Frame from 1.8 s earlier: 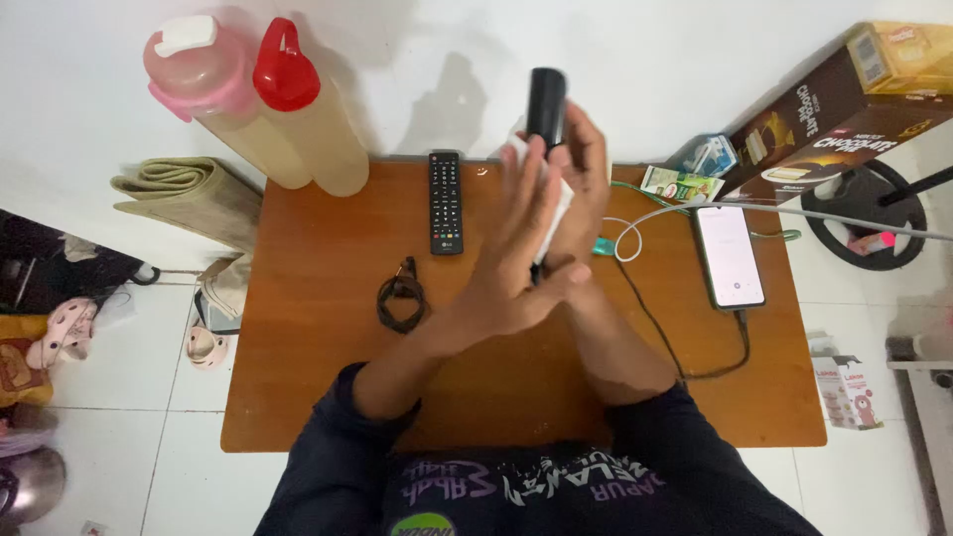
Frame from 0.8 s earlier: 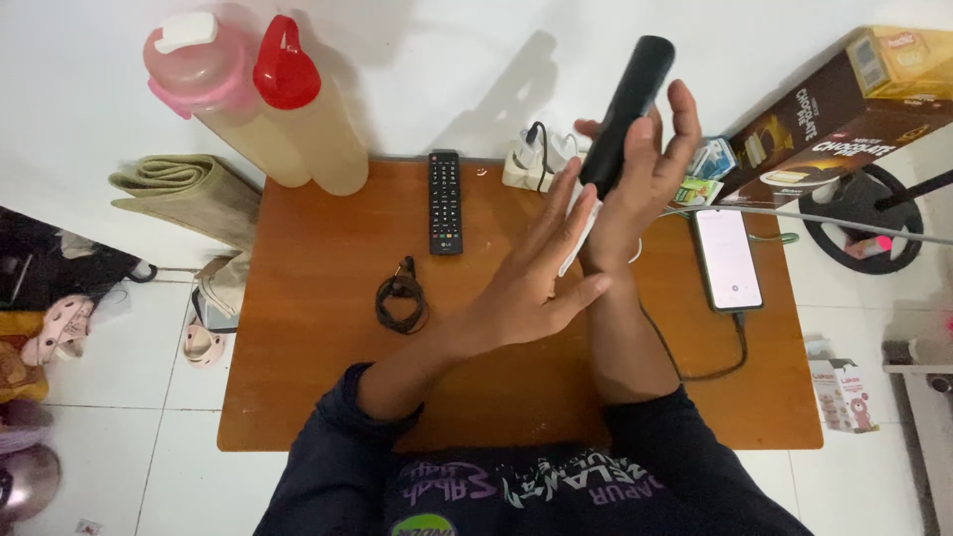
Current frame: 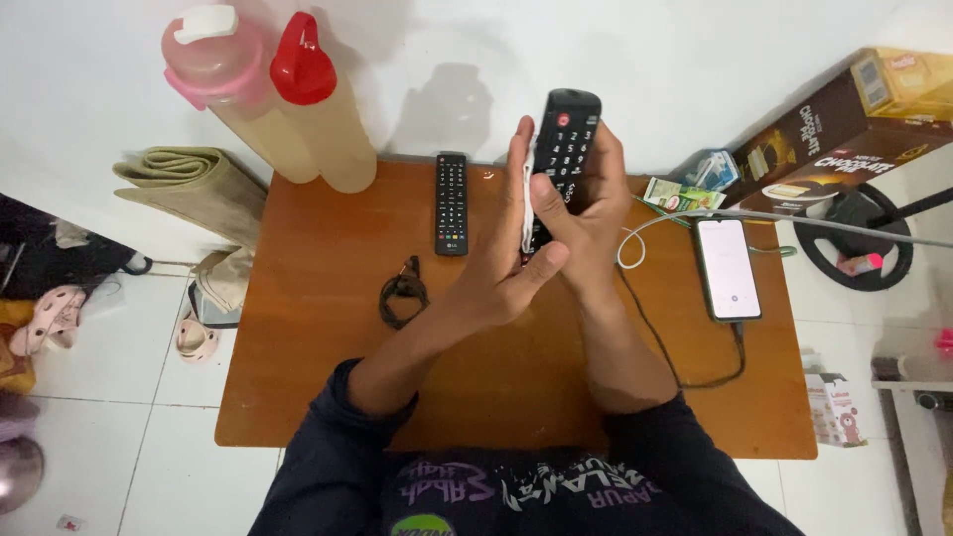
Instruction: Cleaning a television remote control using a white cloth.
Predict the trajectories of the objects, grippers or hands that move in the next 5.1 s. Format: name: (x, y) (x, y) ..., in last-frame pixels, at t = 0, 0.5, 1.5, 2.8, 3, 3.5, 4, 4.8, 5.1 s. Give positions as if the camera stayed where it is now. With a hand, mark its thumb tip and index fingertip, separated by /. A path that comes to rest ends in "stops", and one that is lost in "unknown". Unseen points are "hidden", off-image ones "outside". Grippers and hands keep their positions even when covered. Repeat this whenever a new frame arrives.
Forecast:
black Samsung remote control: (560, 171) (498, 206) (591, 167) (536, 201) (513, 214) (491, 232) (521, 226) (539, 172) (517, 182)
white cloth: (529, 194) (456, 158) (564, 213) (519, 179) (478, 177) (442, 143) (515, 170) (547, 194) (432, 121)
left hand: (558, 251)/(507, 144) (493, 214)/(422, 113) (581, 286)/(561, 189) (515, 188)/(499, 115) (520, 190)/(463, 98) (383, 150)/(423, 89) (516, 208)/(517, 121) (547, 212)/(548, 135) (427, 139)/(413, 70)
right hand: (535, 174)/(574, 118) (488, 214)/(520, 128) (585, 146)/(633, 89) (557, 173)/(571, 116) (527, 184)/(534, 124) (475, 225)/(474, 148) (518, 172)/(526, 122) (566, 143)/(534, 139) (544, 148)/(508, 149)

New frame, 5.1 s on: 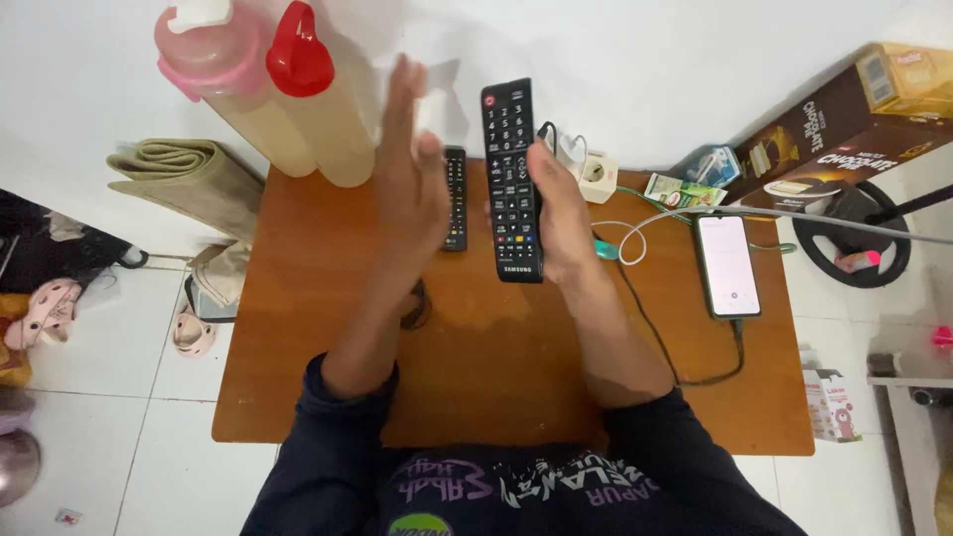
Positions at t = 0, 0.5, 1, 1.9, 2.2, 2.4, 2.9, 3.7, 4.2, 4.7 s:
black Samsung remote control: (514, 182) (523, 179) (531, 172) (614, 145) (622, 148) (628, 147) (648, 146) (540, 163) (485, 199) (502, 189)
white cloth: (429, 119) (507, 156) (487, 161) (560, 206) (558, 210) (557, 210) (583, 224) (431, 132) (440, 129) (496, 156)
left hand: (424, 137)/(409, 67) (515, 170)/(491, 106) (503, 165)/(498, 111) (587, 231)/(564, 150) (575, 224)/(576, 169) (554, 223)/(574, 176) (562, 238)/(594, 190) (450, 144)/(438, 94) (442, 131)/(448, 94) (477, 174)/(491, 118)
right hand: (541, 148)/(505, 148) (548, 144)/(513, 128) (566, 136)/(524, 125) (662, 119)/(611, 118) (671, 121)/(618, 117) (681, 124)/(635, 115) (709, 130)/(658, 118) (577, 133)/(545, 97) (506, 166)/(471, 138) (517, 155)/(494, 122)

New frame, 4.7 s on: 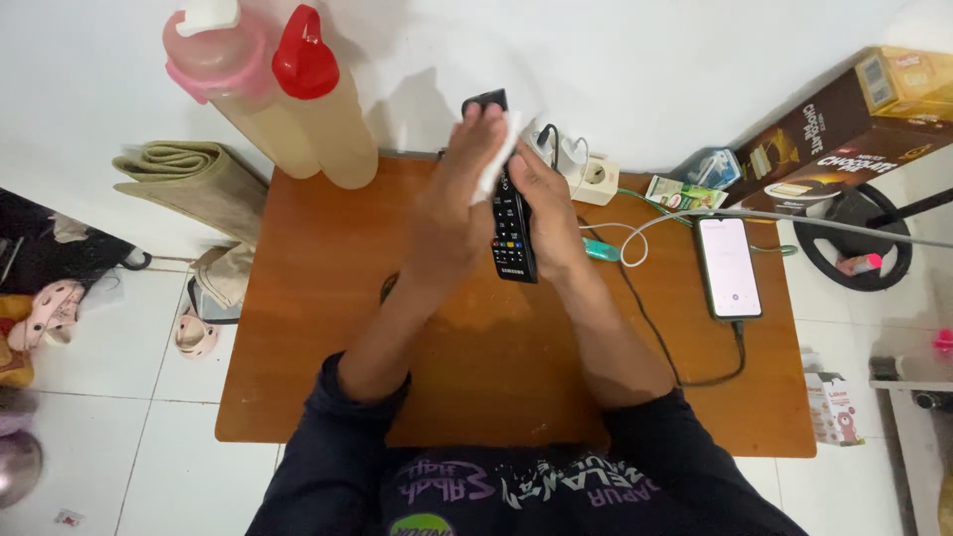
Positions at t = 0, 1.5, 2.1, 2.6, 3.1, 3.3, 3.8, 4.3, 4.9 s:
black Samsung remote control: (503, 191) (502, 179) (523, 171) (562, 157) (551, 158) (545, 156) (489, 207) (510, 184) (556, 157)
white cloth: (497, 158) (402, 124) (544, 188) (588, 234) (578, 222) (571, 223) (394, 129) (512, 163) (561, 204)
left hand: (478, 175)/(492, 120) (402, 130)/(397, 82) (538, 204)/(556, 156) (574, 245)/(611, 212) (562, 232)/(594, 190) (562, 231)/(587, 171) (401, 126)/(378, 72) (489, 176)/(506, 111) (538, 212)/(572, 156)
right hand: (518, 156)/(495, 124) (511, 149)/(490, 117) (542, 138)/(520, 105) (597, 115)/(566, 99) (578, 124)/(547, 107) (579, 125)/(544, 107) (489, 174)/(457, 143) (532, 149)/(502, 122) (588, 124)/(556, 105)

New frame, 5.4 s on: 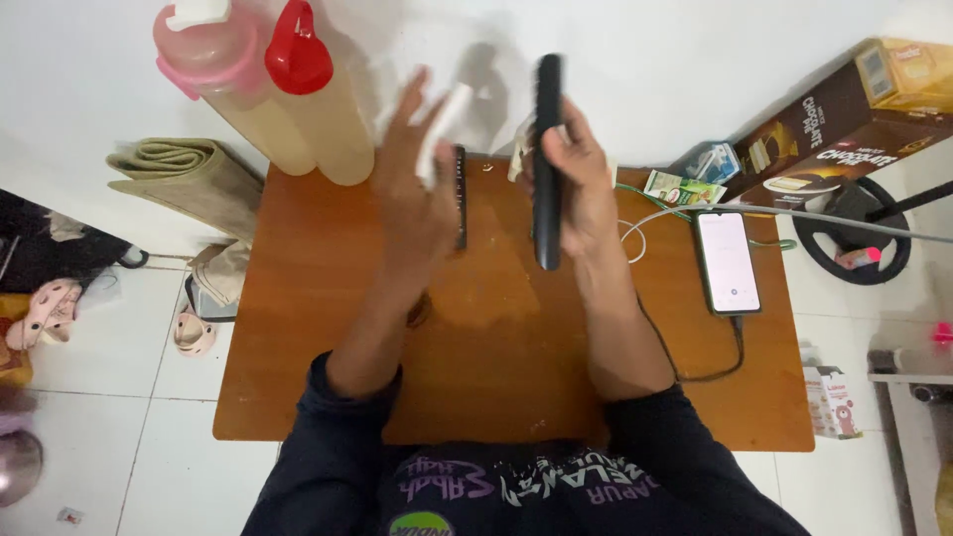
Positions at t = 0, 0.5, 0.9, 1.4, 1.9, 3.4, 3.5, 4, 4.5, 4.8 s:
black Samsung remote control: (546, 162) (513, 190) (551, 160) (480, 202) (514, 156) (572, 141) (547, 145) (531, 175) (588, 143) (541, 166)
white cloth: (442, 128) (501, 149) (550, 182) (466, 121) (507, 149) (584, 185) (560, 171) (541, 158) (593, 203) (538, 163)
left hand: (446, 142)/(446, 92) (505, 160)/(499, 96) (542, 208)/(545, 136) (488, 153)/(429, 77) (525, 202)/(472, 105) (588, 256)/(558, 149) (562, 243)/(526, 133) (539, 230)/(505, 124) (614, 271)/(574, 163) (556, 236)/(509, 131)
right hand: (551, 136)/(547, 92) (514, 152)/(515, 111) (573, 127)/(563, 93) (476, 189)/(489, 113) (517, 148)/(547, 71) (587, 138)/(599, 93) (557, 156)/(565, 111) (544, 168)/(553, 127) (624, 126)/(606, 82) (547, 169)/(563, 112)

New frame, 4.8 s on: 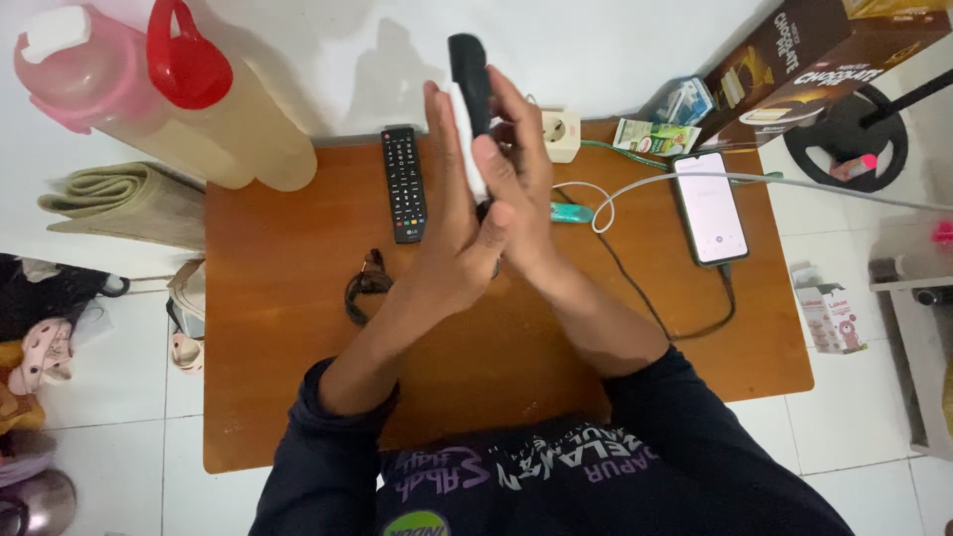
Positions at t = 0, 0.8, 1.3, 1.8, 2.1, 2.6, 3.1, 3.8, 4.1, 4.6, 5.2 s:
black Samsung remote control: (478, 141) (460, 207) (457, 192) (485, 142) (462, 169) (482, 161) (477, 163) (459, 178) (461, 176) (462, 175) (520, 140)
white cloth: (466, 141) (360, 137) (373, 118) (467, 139) (402, 126) (429, 134) (425, 138) (394, 124) (394, 126) (399, 125) (470, 142)
left hand: (497, 220)/(432, 110) (381, 169)/(382, 98) (396, 148)/(368, 64) (475, 176)/(445, 100) (395, 174)/(410, 84) (413, 176)/(469, 123) (410, 191)/(435, 89) (405, 164)/(435, 105) (399, 170)/(429, 99) (404, 169)/(426, 93) (464, 176)/(486, 120)
right hand: (483, 145)/(493, 77) (472, 172)/(419, 149) (452, 184)/(438, 115) (492, 123)/(504, 70) (442, 158)/(488, 54) (465, 151)/(524, 62) (454, 157)/(512, 67) (439, 176)/(483, 73) (455, 189)/(486, 78) (455, 187)/(485, 77) (513, 147)/(574, 45)

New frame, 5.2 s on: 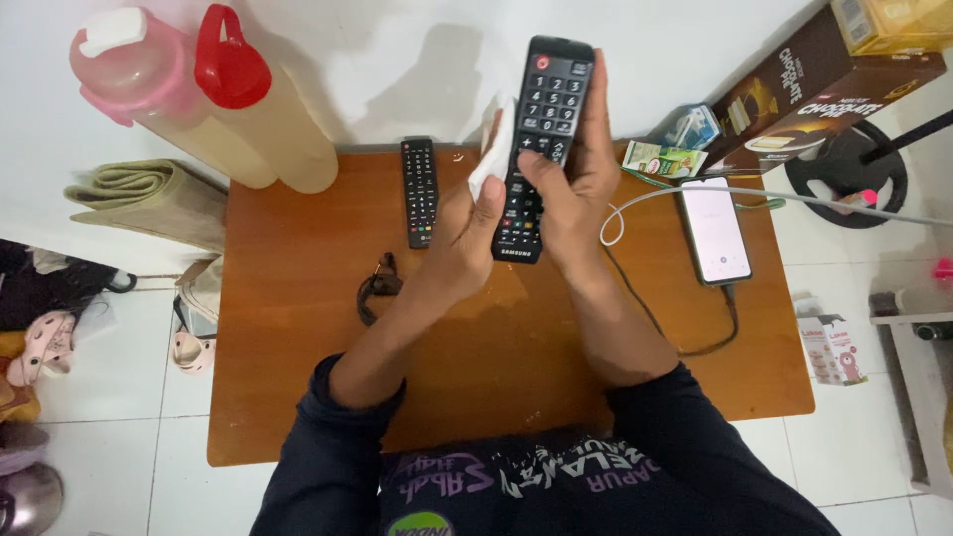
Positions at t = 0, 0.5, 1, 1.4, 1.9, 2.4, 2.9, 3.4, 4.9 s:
black Samsung remote control: (541, 152) (592, 128) (569, 138) (549, 149) (549, 151) (541, 160) (528, 164) (501, 185) (495, 189)
white cloth: (494, 152) (530, 171) (521, 166) (507, 162) (512, 173) (497, 177) (490, 167) (451, 169) (447, 162)
left hand: (489, 183)/(509, 133) (520, 195)/(539, 149) (517, 195)/(522, 145) (509, 193)/(507, 119) (466, 190)/(508, 122) (492, 168)/(496, 143) (483, 166)/(487, 141) (438, 146)/(458, 139) (440, 157)/(446, 136)
right hand: (533, 158)/(596, 66) (585, 127)/(657, 45) (564, 139)/(633, 54) (542, 154)/(603, 61) (540, 158)/(592, 43) (522, 167)/(586, 58) (506, 173)/(572, 63) (491, 203)/(513, 96) (493, 207)/(509, 91)

